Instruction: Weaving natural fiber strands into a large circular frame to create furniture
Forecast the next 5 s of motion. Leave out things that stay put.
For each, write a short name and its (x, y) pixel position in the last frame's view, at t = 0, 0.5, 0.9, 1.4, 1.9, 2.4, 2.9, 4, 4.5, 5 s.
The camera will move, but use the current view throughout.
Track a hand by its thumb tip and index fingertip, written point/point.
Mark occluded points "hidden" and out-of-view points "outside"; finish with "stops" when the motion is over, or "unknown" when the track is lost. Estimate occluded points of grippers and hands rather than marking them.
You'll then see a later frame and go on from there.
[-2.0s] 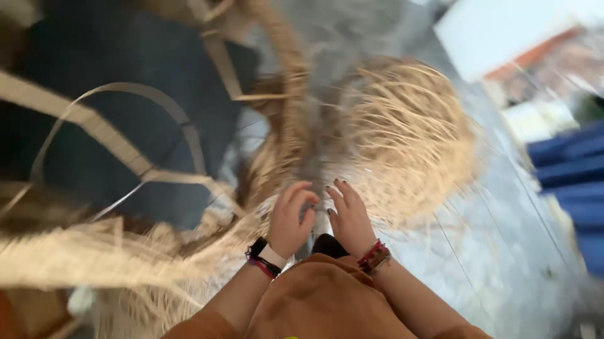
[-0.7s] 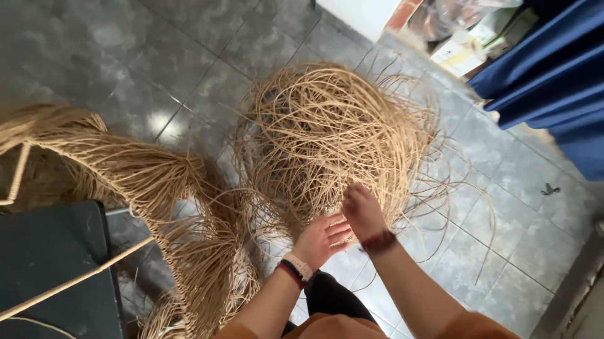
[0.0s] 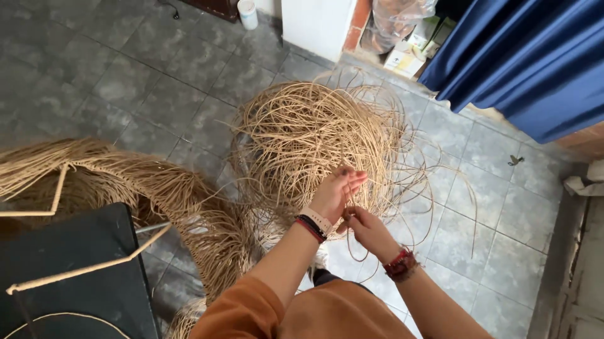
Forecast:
long tan fiber strand: (348, 215) (355, 185) (346, 171) (366, 174) (372, 179) (363, 185) (364, 190) (373, 236) (375, 201) (382, 216)
left hand: (346, 171)/(352, 173) (325, 122)/(334, 119) (330, 122)/(337, 124) (353, 130)/(360, 134) (368, 136)/(373, 139) (373, 141)/(385, 143) (362, 139)/(366, 152) (348, 152)/(357, 162) (368, 122)/(385, 133) (399, 161)/(418, 172)
right hand: (347, 217)/(342, 214) (373, 210)/(374, 225) (353, 193)/(350, 198) (370, 190)/(367, 196) (374, 195)/(369, 202) (382, 189)/(374, 201) (381, 211)/(381, 206) (445, 198)/(432, 193) (400, 256)/(394, 260) (390, 243)/(384, 239)

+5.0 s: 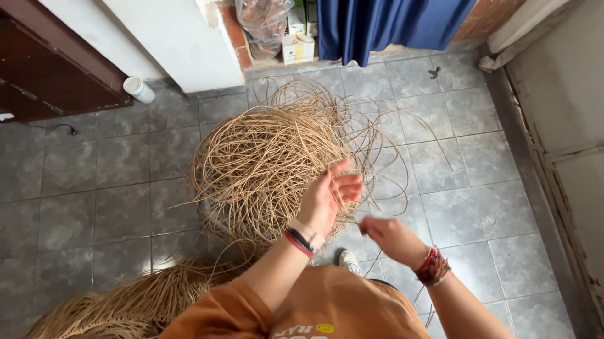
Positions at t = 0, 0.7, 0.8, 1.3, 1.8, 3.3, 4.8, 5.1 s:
long tan fiber strand: (347, 215) (365, 228) (369, 201) (373, 206) (381, 200) (379, 201) (397, 195) (356, 205)
left hand: (329, 169)/(349, 166) (355, 183)/(375, 186) (360, 200)/(374, 212) (377, 183)/(392, 194) (365, 187)/(382, 184) (337, 147)/(346, 160) (385, 214)/(367, 176) (315, 279)/(317, 276)
right hand: (369, 227)/(363, 227) (377, 247)/(369, 245) (384, 223)/(367, 211) (376, 236)/(373, 234) (382, 208)/(380, 225) (412, 231)/(405, 238) (418, 187)/(414, 188) (408, 165)/(413, 166)

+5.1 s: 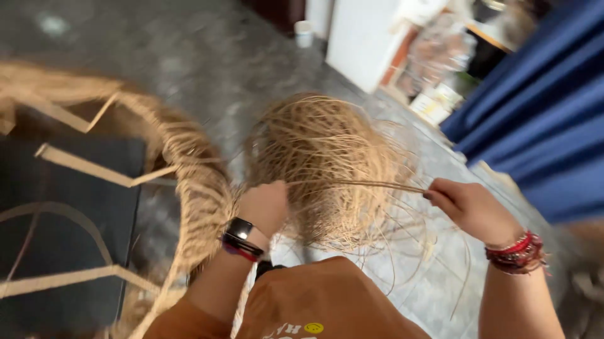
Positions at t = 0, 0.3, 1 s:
long tan fiber strand: (359, 184) (299, 233) (103, 338)
left hand: (280, 199)/(282, 201) (303, 251)/(290, 222) outside
right hand: (424, 193)/(426, 202) (302, 232)/(311, 232) (124, 300)/(134, 292)

